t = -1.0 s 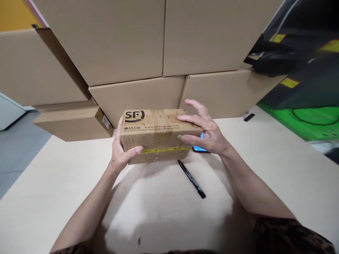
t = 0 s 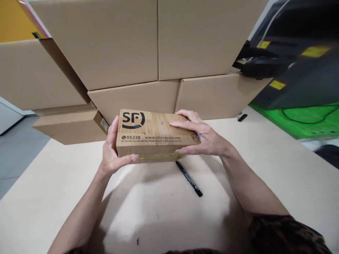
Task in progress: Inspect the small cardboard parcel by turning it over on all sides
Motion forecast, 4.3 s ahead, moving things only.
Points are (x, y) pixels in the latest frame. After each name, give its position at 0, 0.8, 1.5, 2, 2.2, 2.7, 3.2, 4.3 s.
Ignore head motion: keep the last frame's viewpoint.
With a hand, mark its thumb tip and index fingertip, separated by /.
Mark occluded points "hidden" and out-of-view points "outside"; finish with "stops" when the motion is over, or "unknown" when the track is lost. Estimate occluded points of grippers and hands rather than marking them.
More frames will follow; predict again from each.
small cardboard parcel with yellow tape: (157, 135) (156, 137) (155, 126) (154, 127) (149, 123) (148, 129) (154, 137) (152, 129)
left hand: (136, 157)/(117, 117) (128, 138)/(130, 126) (128, 135)/(134, 130) (125, 135)/(128, 128) (123, 133)/(125, 125) (99, 133)/(121, 120) (119, 138)/(115, 116) (124, 129)/(125, 121)
right hand: (178, 155)/(166, 124) (179, 128)/(179, 103) (187, 120)/(181, 103) (179, 127)/(176, 105) (174, 133)/(172, 108) (176, 139)/(172, 109) (183, 131)/(175, 110) (171, 154)/(177, 101)

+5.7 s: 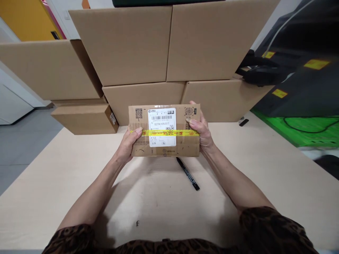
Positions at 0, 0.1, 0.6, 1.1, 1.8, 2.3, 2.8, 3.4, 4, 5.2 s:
small cardboard parcel with yellow tape: (165, 131) (164, 131) (163, 128) (166, 124) (162, 124) (166, 126) (172, 118) (159, 115) (163, 128) (167, 118)
left hand: (143, 127)/(145, 120) (142, 128)/(144, 119) (137, 127)/(139, 115) (142, 139)/(143, 118) (134, 121)/(141, 122) (135, 128)/(134, 113) (127, 127)/(140, 114) (136, 127)/(132, 112) (138, 128)/(139, 119) (146, 135)/(145, 118)
right hand: (188, 121)/(189, 101) (188, 121)/(190, 100) (181, 125)/(181, 110) (187, 136)/(189, 100) (174, 153)/(181, 103) (202, 112)/(184, 105) (198, 109)/(190, 107) (177, 128)/(179, 109) (183, 125)/(182, 104) (182, 126)/(186, 104)

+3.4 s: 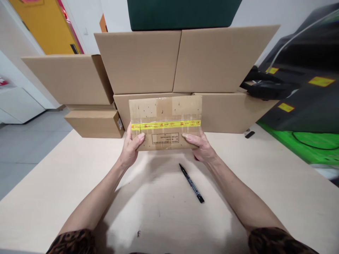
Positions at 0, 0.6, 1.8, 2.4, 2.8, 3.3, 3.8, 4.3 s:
small cardboard parcel with yellow tape: (166, 123) (169, 136) (173, 126) (184, 126) (172, 117) (172, 123) (171, 122) (167, 131)
left hand: (144, 133)/(140, 118) (145, 134)/(146, 125) (153, 141)/(151, 124) (144, 134)/(149, 125) (158, 144)/(150, 125) (151, 139)/(148, 124) (151, 137)/(147, 122) (142, 130)/(144, 123)
right hand: (183, 136)/(185, 118) (189, 134)/(188, 113) (188, 135)/(192, 114) (205, 122)/(206, 109) (194, 128)/(201, 115) (195, 128)/(192, 113) (194, 127)/(192, 112) (188, 132)/(187, 115)

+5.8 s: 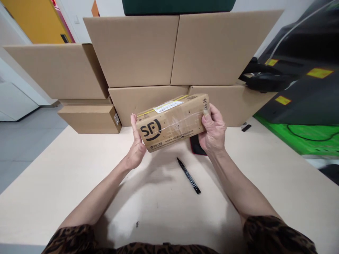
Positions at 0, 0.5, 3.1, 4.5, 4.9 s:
small cardboard parcel with yellow tape: (173, 122) (168, 116) (167, 125) hidden (170, 124)
left hand: (143, 146)/(137, 113) (136, 122)/(147, 120) (131, 119)/(154, 127) unknown
right hand: (202, 114)/(204, 103) (201, 129)/(202, 114) (186, 128)/(191, 102) unknown

